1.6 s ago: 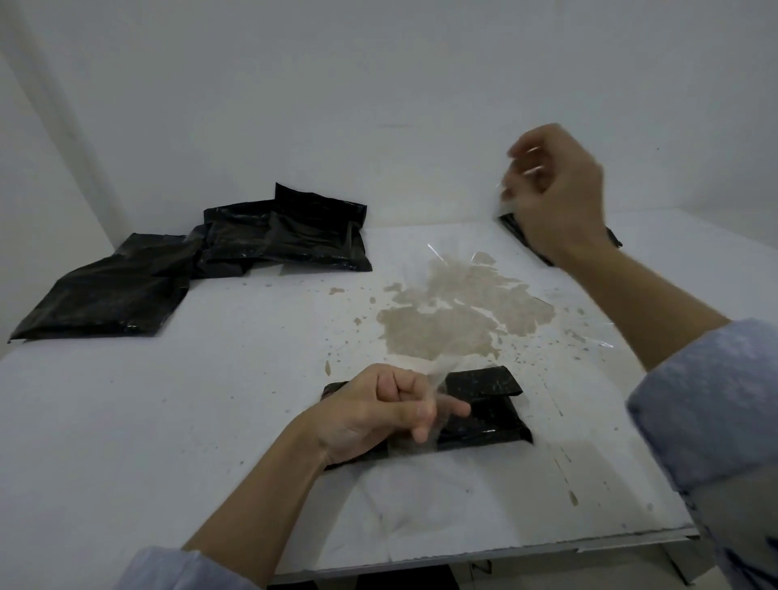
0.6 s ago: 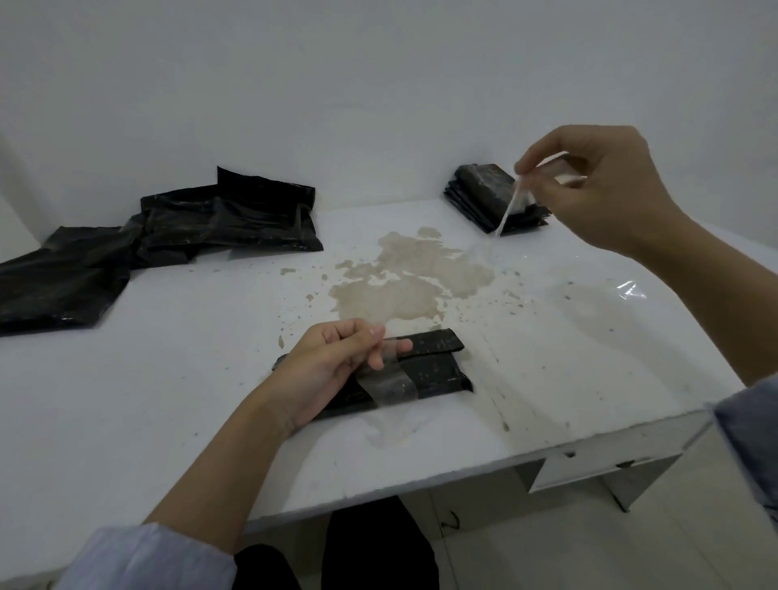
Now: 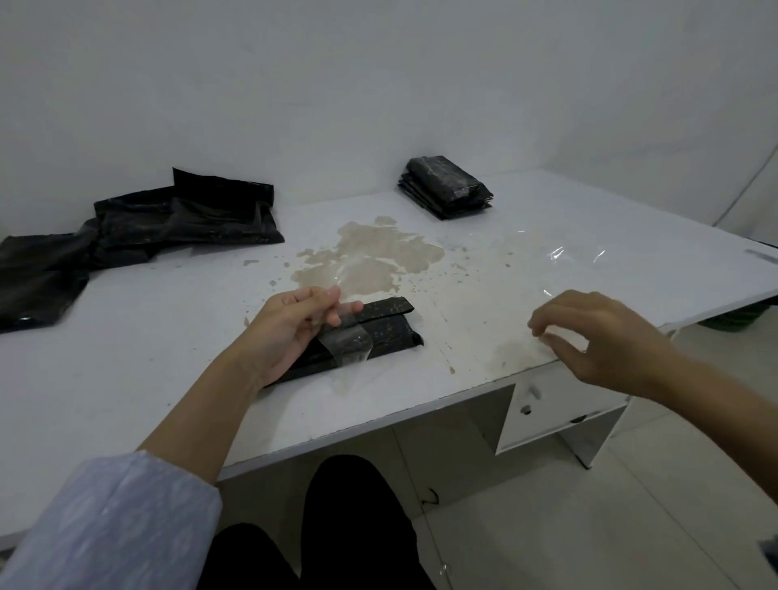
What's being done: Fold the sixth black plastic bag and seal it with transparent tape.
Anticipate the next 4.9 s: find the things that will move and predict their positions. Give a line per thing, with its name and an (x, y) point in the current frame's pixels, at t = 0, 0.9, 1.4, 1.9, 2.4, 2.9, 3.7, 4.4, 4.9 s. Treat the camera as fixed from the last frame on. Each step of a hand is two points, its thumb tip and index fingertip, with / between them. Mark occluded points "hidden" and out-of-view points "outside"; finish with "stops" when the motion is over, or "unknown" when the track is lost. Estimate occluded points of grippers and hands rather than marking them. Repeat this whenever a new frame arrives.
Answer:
transparent tape strip: (344, 328) (341, 329) (343, 330) (341, 326) (342, 325) (347, 331) (355, 329) (367, 344) (349, 306)
transparent tape strip: (547, 304) hidden hidden (483, 299) stops
left hand: (336, 290)/(328, 311) (331, 292)/(316, 314) (345, 306)/(344, 315) (348, 304)/(344, 310) (348, 307)/(347, 310) (358, 325)/(355, 317) (358, 337)/(360, 330) (360, 352)/(370, 342) (351, 314)/(361, 331)
right hand: (546, 344)/(534, 339) (457, 332)/(426, 291) (331, 284)/(331, 273) (343, 268)/(333, 269) (348, 275)/(348, 277) (335, 304)/(346, 291) (361, 307)/(346, 317) (372, 332)/(376, 331) (361, 266)/(361, 267)

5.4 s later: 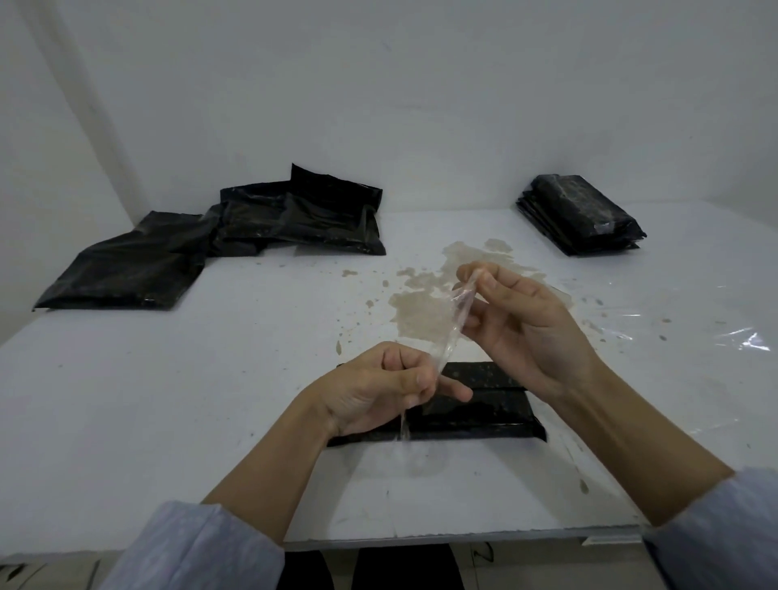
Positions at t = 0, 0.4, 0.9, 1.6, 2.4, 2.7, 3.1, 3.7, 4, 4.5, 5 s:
transparent tape strip: (440, 359) (443, 354) (455, 399) (465, 392) (451, 362) (423, 369) (422, 373) (431, 372) (430, 372) (434, 373) (434, 381)
left hand: (450, 369)/(427, 393) (449, 368)/(437, 395) (461, 410)/(442, 422) (481, 404)/(461, 417) (398, 343)/(386, 370) (355, 365)/(359, 366) (353, 351)/(355, 360) (355, 366)/(352, 378) (354, 359)/(353, 374) (364, 354)/(363, 367) (366, 360)/(362, 380)
right hand: (473, 276)/(463, 277) (479, 284)/(479, 258) (505, 291)/(512, 281) (514, 312)/(524, 339) (520, 341)/(506, 353) (515, 351)/(503, 365) (519, 360)/(512, 378) (516, 360)/(524, 382) (518, 359)/(527, 382) (521, 367)/(533, 382) (518, 375)/(531, 368)

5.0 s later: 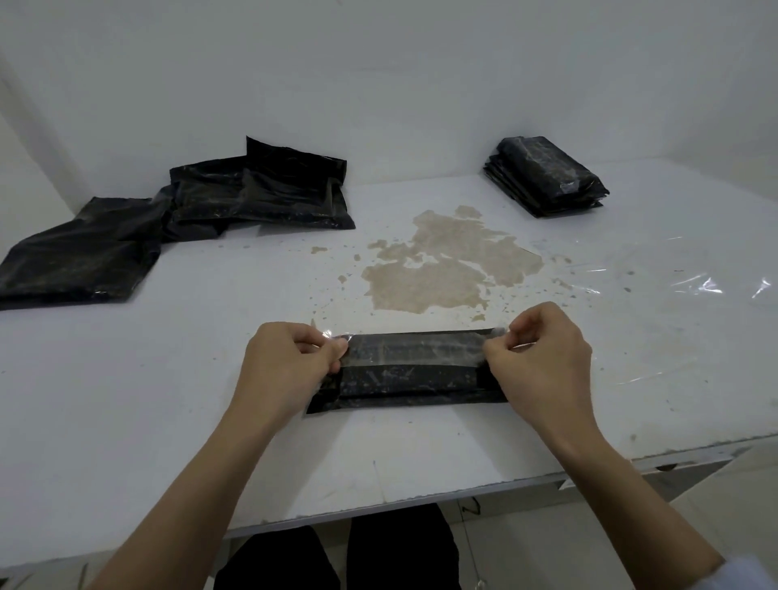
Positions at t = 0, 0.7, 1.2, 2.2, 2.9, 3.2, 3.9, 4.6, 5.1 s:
black plastic bag: (411, 369) (391, 360) (376, 359) (383, 357) (383, 348) (384, 346) (377, 355) (389, 273) (494, 182)
transparent tape strip: (413, 349) (390, 346) (371, 345) (382, 345) hidden hidden hidden hidden hidden
left hand: (343, 334)/(340, 355) (311, 331)/(293, 334) (294, 339)/(279, 328) (378, 377)/(344, 357) (352, 321)/(335, 329) (337, 318)/(331, 330) (328, 337)/(339, 327) (289, 213)/(295, 191) (445, 225)/(445, 210)
right hand: (495, 336)/(507, 328) (479, 313)/(485, 312) (433, 334)/(444, 305) (398, 361)/(426, 349) (363, 323)/(441, 269) (413, 295)/(439, 282) (424, 317)/(435, 291) (388, 299)/(385, 235) (471, 183)/(499, 167)

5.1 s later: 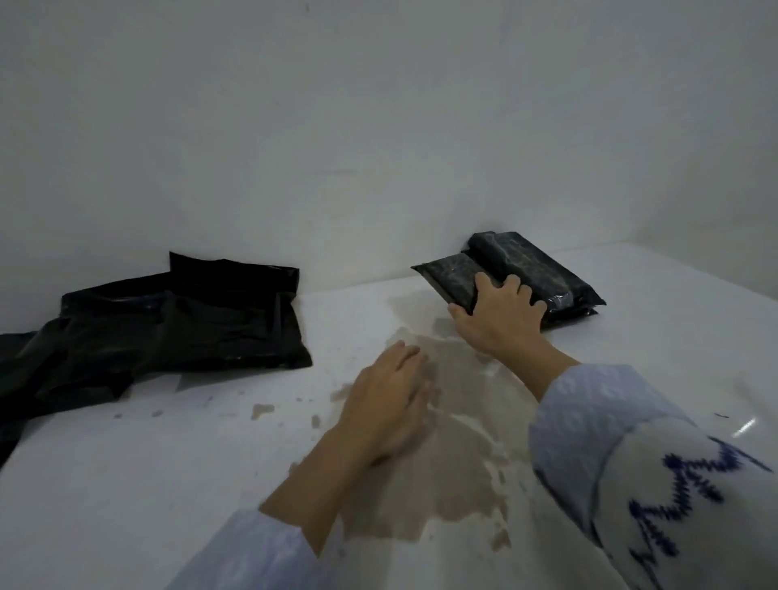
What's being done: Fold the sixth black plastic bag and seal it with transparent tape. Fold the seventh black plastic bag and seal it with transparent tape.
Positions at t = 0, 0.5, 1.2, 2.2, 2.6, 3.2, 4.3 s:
black plastic bag: (472, 286) (453, 289) (468, 278) stops
black plastic bag: (30, 377) (30, 377) (30, 377) outside outside outside outside
left hand: (430, 371)/(426, 342) (433, 372)/(433, 340) (283, 373)/(291, 351) outside outside outside outside/(136, 589)
right hand: (453, 303)/(481, 280) (429, 293)/(450, 272) (325, 304)/(327, 292) outside outside (93, 520)/(112, 511) (312, 489)/(294, 509)

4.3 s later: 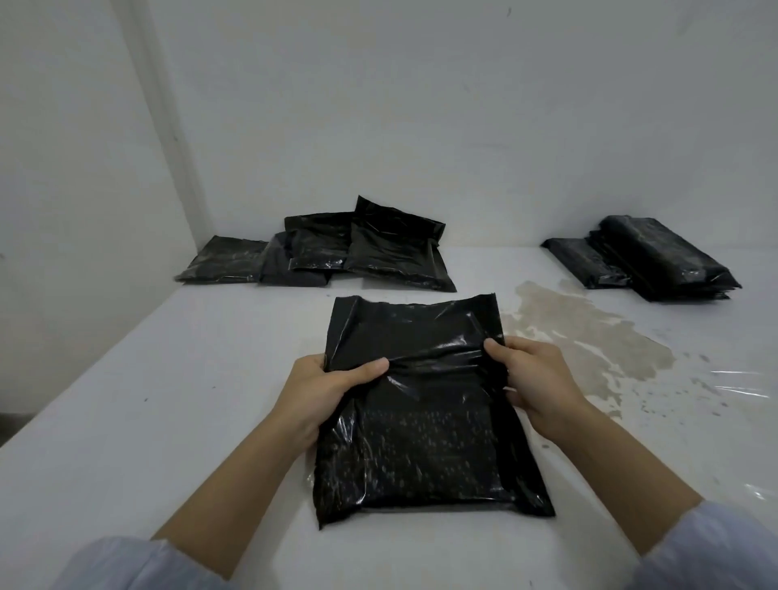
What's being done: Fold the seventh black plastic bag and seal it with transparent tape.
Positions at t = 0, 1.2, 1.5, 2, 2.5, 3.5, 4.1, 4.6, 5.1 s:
black plastic bag: (425, 411) (417, 399) (417, 393) (421, 394) (422, 393) (419, 391) (415, 369) (414, 369) (411, 390)
left hand: (389, 363)/(380, 365) (342, 315)/(342, 329) (335, 310)/(349, 322) (329, 312)/(342, 326) (333, 307)/(346, 326) (334, 304)/(336, 331) (334, 299)/(349, 311) (333, 310)/(345, 330) (330, 352)/(344, 367)
right hand: (482, 343)/(470, 351) (474, 316)/(473, 328) (487, 308)/(479, 315) (495, 313)/(480, 320) (494, 311)/(479, 320) (495, 307)/(488, 324) (494, 305)/(479, 315) (490, 311)/(480, 323) (499, 353)/(483, 364)

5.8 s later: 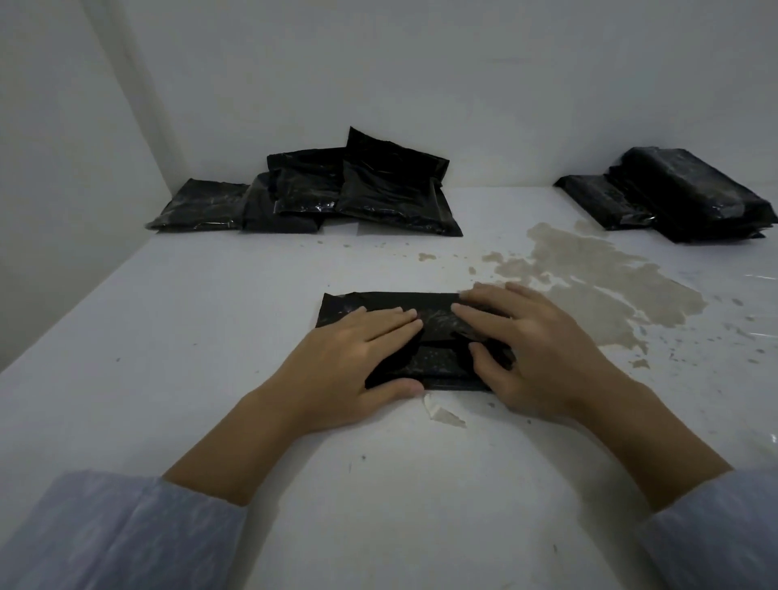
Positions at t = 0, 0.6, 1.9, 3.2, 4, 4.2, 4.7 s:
black plastic bag: (419, 341) (418, 337) (519, 397) (620, 438) (520, 433) (520, 433) (535, 442)
transparent tape strip: hidden hidden outside outside outside (690, 283) (615, 371)
left hand: (422, 382)/(417, 320) (409, 342)/(414, 332) (611, 453)/(586, 382) (735, 517)/(684, 419) (511, 393)/(504, 388) (487, 337)/(503, 394) (564, 377)/(559, 469)
right hand: (471, 341)/(456, 312) (458, 346)/(450, 342) (688, 408)/(643, 382) outside outside outside (687, 241)/(693, 246)

